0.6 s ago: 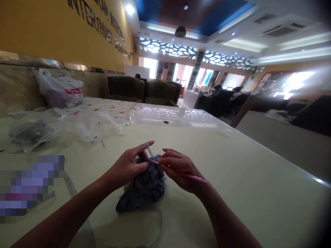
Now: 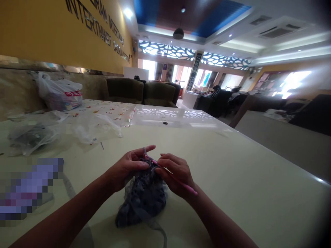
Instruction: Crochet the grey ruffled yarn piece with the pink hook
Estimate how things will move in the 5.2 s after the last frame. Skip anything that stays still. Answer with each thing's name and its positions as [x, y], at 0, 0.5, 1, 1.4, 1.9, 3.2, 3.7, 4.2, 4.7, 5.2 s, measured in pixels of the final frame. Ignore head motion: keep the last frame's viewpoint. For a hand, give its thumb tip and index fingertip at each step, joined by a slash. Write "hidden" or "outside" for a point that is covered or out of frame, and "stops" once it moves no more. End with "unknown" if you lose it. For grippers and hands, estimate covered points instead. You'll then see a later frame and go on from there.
pink crochet hook: [172, 176] [179, 167] [178, 169] [180, 173] [173, 182] [168, 182] [170, 182] [177, 173] [178, 178] [170, 175]
grey ruffled crochet piece with trailing ribbon yarn: [143, 194] [147, 192] [145, 192] [144, 193] [147, 195] [154, 202] [148, 201] [139, 197] [141, 199] [153, 201]
left hand: [150, 165]/[155, 147] [150, 164]/[154, 147] [151, 167]/[156, 149] [148, 166]/[153, 145] [151, 165]/[152, 141] [155, 169]/[155, 146] [152, 169]/[155, 146] [145, 163]/[154, 145] [146, 166]/[154, 144] [156, 170]/[158, 150]
right hand: [158, 169]/[157, 171] [162, 161]/[161, 170] [161, 166]/[162, 174] [161, 166]/[161, 172] [157, 168]/[155, 172] [156, 167]/[156, 173] [155, 169]/[155, 170] [161, 165]/[158, 168] [158, 168]/[157, 172] [158, 165]/[159, 170]

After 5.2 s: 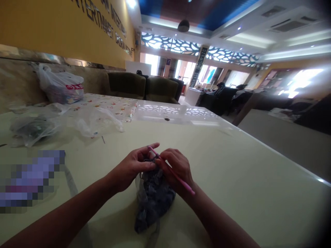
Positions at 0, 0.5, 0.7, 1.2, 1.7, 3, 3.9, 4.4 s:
pink crochet hook: [172, 170] [174, 170] [173, 171] [193, 155] [186, 158] [167, 173] [172, 174] [184, 164]
grey ruffled crochet piece with trailing ribbon yarn: [154, 195] [153, 190] [156, 196] [176, 183] [172, 198] [150, 193] [142, 203] [143, 177]
left hand: [157, 164]/[160, 145] [150, 152]/[143, 132] [154, 159]/[148, 133] [127, 132]/[130, 128] [149, 143]/[161, 136] [158, 160]/[149, 132] [158, 167]/[162, 151] [147, 157]/[154, 142]
right hand: [159, 160]/[160, 164] [162, 159]/[161, 163] [159, 162]/[157, 165] [177, 147]/[178, 152] [171, 153]/[171, 158] [157, 160]/[159, 169] [160, 163]/[158, 165] [168, 159]/[162, 162]

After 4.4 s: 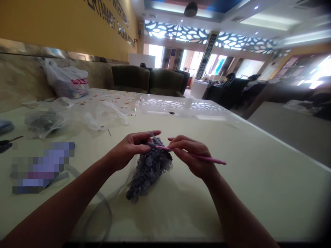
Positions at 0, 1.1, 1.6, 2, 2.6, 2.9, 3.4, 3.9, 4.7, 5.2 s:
pink crochet hook: [190, 155] [176, 166] [181, 161] [185, 157] [170, 170] [183, 166] [182, 162] [186, 158] [187, 159] [177, 166]
grey ruffled crochet piece with trailing ribbon yarn: [149, 167] [158, 186] [156, 179] [159, 182] [149, 190] [133, 184] [149, 188] [151, 189] [147, 182] [149, 173]
left hand: [153, 148]/[160, 133] [157, 153]/[164, 135] [159, 152]/[163, 135] [156, 142]/[159, 128] [162, 154]/[165, 136] [151, 150]/[160, 131] [163, 153]/[170, 146] [155, 155]/[161, 132] [154, 152]/[161, 132] [155, 151]/[156, 128]
right hand: [174, 150]/[168, 153] [163, 157]/[164, 159] [166, 152]/[166, 155] [171, 148]/[170, 153] [164, 155]/[162, 160] [167, 156]/[169, 163] [166, 153]/[164, 155] [169, 153]/[165, 155] [169, 152]/[164, 156] [162, 154]/[164, 162]

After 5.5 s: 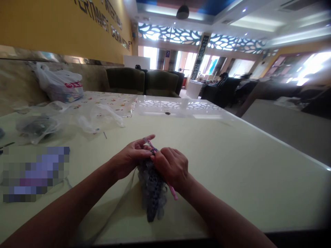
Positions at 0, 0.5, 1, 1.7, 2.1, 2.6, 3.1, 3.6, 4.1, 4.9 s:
pink crochet hook: [163, 169] [180, 157] [174, 161] [173, 170] [174, 159] [177, 161] [178, 157] [176, 162] [171, 167] [164, 164]
grey ruffled crochet piece with trailing ribbon yarn: [153, 187] [140, 181] [147, 185] [130, 187] [137, 186] [145, 184] [138, 178] [140, 173] stops
left hand: [154, 154]/[154, 136] [147, 151]/[150, 130] [156, 154]/[155, 129] [148, 154]/[159, 136] [154, 156]/[161, 141] [152, 145]/[161, 143] [148, 155]/[150, 153] [145, 152]/[146, 151] [146, 151]/[151, 137] [145, 148]/[149, 132]
right hand: [154, 156]/[156, 162] [162, 152]/[164, 161] [160, 152]/[161, 157] [157, 159]/[160, 165] [159, 154]/[162, 159] [162, 152]/[159, 154] [162, 155]/[157, 158] [159, 155]/[155, 159] [156, 155]/[156, 161] [153, 156]/[157, 162]

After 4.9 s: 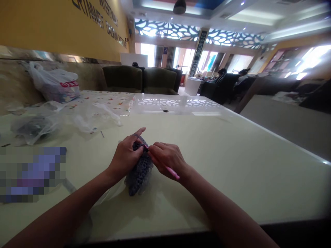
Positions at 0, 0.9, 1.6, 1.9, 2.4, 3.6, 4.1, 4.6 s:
pink crochet hook: [161, 161] [160, 166] [171, 162] [177, 152] [175, 152] [165, 166] [159, 171] [174, 154]
grey ruffled crochet piece with trailing ribbon yarn: [139, 170] [149, 184] [142, 179] [139, 174] [148, 177] [125, 183] [133, 190] [118, 177]
left hand: [142, 146]/[145, 129] [148, 153]/[153, 136] [144, 152]/[151, 135] [143, 153]/[150, 142] [148, 147]/[155, 144] [141, 155]/[147, 127] [150, 155]/[155, 134] [136, 152]/[150, 133]
right hand: [150, 153]/[154, 159] [147, 158]/[153, 161] [154, 152]/[162, 160] [160, 149]/[169, 160] [160, 143]/[161, 150] [150, 158]/[154, 163] [152, 155]/[153, 160] [158, 150]/[163, 160]

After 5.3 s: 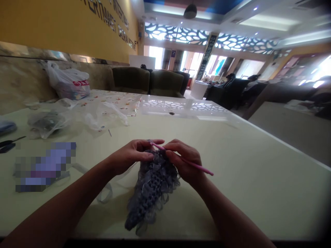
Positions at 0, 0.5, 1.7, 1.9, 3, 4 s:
pink crochet hook: [182, 158] [184, 156] [184, 158] [185, 153] [167, 167] [182, 161]
grey ruffled crochet piece with trailing ribbon yarn: [152, 187] [146, 176] [142, 177] [142, 178] [148, 186] [137, 179]
left hand: [156, 158]/[163, 146] [151, 155]/[153, 153] [148, 150]/[158, 137] [152, 152]/[159, 138] [159, 151]/[157, 133] [148, 148]/[152, 127]
right hand: [166, 152]/[162, 154] [167, 153]/[161, 155] [167, 152]/[170, 162] [168, 149]/[171, 160] [160, 153]/[161, 160] [166, 152]/[171, 163]

